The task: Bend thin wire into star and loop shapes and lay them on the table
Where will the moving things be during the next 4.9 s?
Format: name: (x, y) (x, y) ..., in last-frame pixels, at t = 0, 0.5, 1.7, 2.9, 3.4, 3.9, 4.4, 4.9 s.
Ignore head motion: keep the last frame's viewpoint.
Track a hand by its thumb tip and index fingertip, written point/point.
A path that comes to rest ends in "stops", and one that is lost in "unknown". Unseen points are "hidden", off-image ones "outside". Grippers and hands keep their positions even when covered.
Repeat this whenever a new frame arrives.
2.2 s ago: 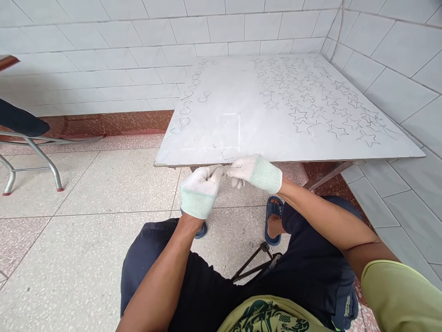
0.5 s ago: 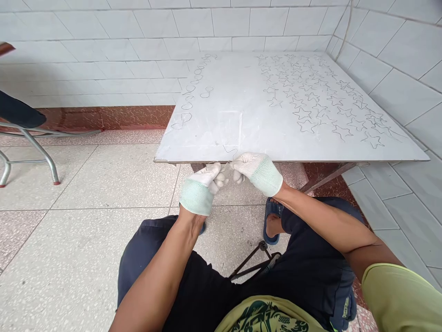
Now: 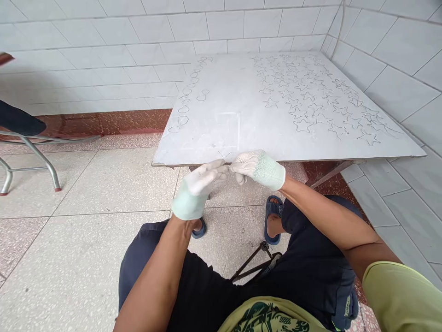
thin metal wire piece: (227, 160) (229, 182) (218, 172) (223, 176) (225, 180) (220, 176) (225, 178) (226, 177)
left hand: (221, 169)/(221, 166) (226, 181)/(222, 177) (218, 169)/(215, 176) (221, 173)/(218, 180) (224, 178)/(219, 189) unknown
right hand: (226, 168)/(235, 176) (234, 190)/(245, 194) (223, 174)/(216, 179) (228, 174)/(220, 179) (232, 179)/(234, 190) (231, 177)/(229, 187) (233, 175)/(235, 184) (231, 175)/(234, 183)

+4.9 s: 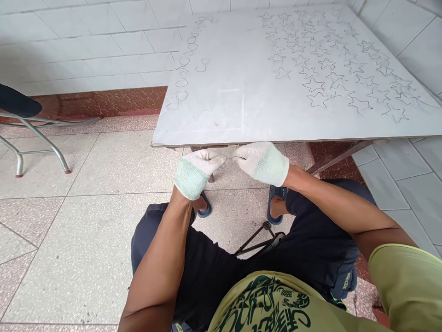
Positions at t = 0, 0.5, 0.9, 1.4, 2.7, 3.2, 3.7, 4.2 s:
left hand: (226, 157)/(222, 166) (228, 154)/(222, 163) (229, 151)/(223, 162) (216, 148)/(216, 157) (222, 152)/(220, 161) (221, 152)/(221, 159) (225, 157)/(222, 162) (228, 154)/(225, 159)
right hand: (235, 156)/(238, 165) (233, 150)/(232, 163) (236, 152)/(238, 160) (225, 140)/(227, 149) (230, 150)/(236, 156) (233, 152)/(236, 161) (234, 157)/(238, 163) (234, 152)/(236, 160)

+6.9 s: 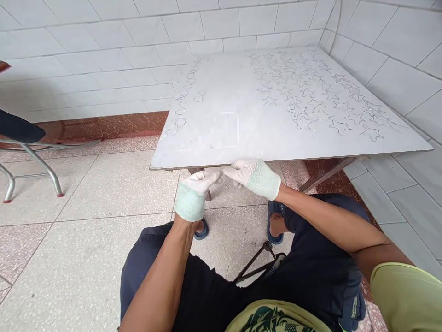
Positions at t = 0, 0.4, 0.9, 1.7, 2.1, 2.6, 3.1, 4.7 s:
thin metal wire piece: (222, 173) (227, 175) (224, 169) (223, 182) (221, 190) (224, 189) (222, 180) (224, 194)
left hand: (220, 173)/(219, 182) (225, 175)/(223, 180) (219, 171)/(218, 178) (218, 177)/(217, 178) (224, 181)/(224, 183) (224, 180)/(225, 182) (218, 176)/(222, 183) (220, 195)/(219, 198)
right hand: (221, 169)/(235, 184) (229, 169)/(236, 182) (228, 161)/(229, 174) (226, 180)/(235, 193) (219, 190)/(229, 200) (225, 185)/(232, 194) (229, 179)/(230, 190) (232, 194)/(234, 205)

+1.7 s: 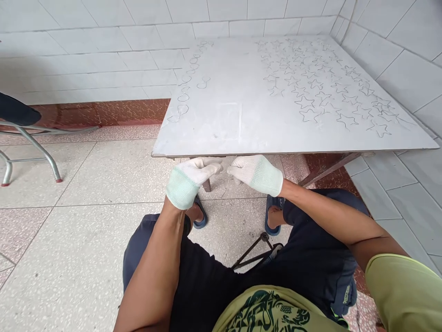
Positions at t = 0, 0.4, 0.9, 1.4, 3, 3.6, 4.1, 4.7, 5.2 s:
thin metal wire piece: (224, 172) (222, 179) (225, 179) (224, 169) (226, 183) (226, 185) (224, 177) (229, 160) (222, 177)
left hand: (220, 165)/(219, 167) (226, 170)/(225, 172) (226, 169)/(226, 172) (220, 165)/(224, 172) (222, 183)/(220, 187) (221, 185)/(221, 186) unknown
right hand: (228, 170)/(236, 182) (221, 179)/(231, 189) (226, 175)/(233, 184) (231, 168)/(232, 180) (234, 184)/(235, 194) (230, 183)/(237, 191) (229, 178)/(233, 185) (236, 160)/(238, 171) (234, 154)/(240, 167)

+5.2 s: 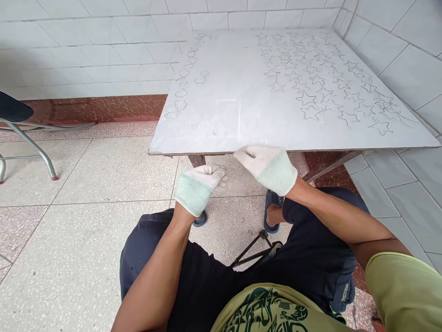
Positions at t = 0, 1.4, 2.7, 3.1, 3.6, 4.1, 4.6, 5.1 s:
thin metal wire piece: (222, 175) (227, 176) (231, 173) (228, 170) (228, 172) (229, 171) (225, 169) (228, 174)
left hand: (227, 169)/(224, 171) (228, 172)/(225, 178) (230, 169)/(227, 177) (229, 170)/(224, 173) (231, 176)/(222, 179) (230, 174)/(228, 180) (226, 168)/(224, 176) (232, 172)/(227, 179)
right hand: (234, 152)/(239, 166) (229, 175)/(237, 182) (236, 169)/(239, 179) (237, 165)/(241, 176) (233, 168)/(239, 174) (232, 167)/(239, 174) (227, 163)/(234, 171) (231, 167)/(237, 175)

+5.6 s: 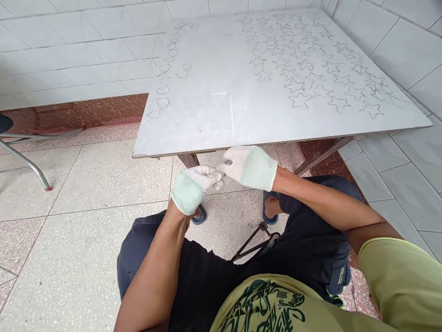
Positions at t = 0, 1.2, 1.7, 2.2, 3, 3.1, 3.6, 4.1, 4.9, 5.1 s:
right hand: (220, 163)/(227, 170) (219, 161)/(224, 169) (216, 166)/(225, 174) (218, 169)/(221, 176) (212, 178)/(216, 180) (210, 183)/(215, 183) (216, 186)/(217, 183) (210, 176)/(217, 180) (218, 177)/(222, 181) (216, 171)/(221, 177)

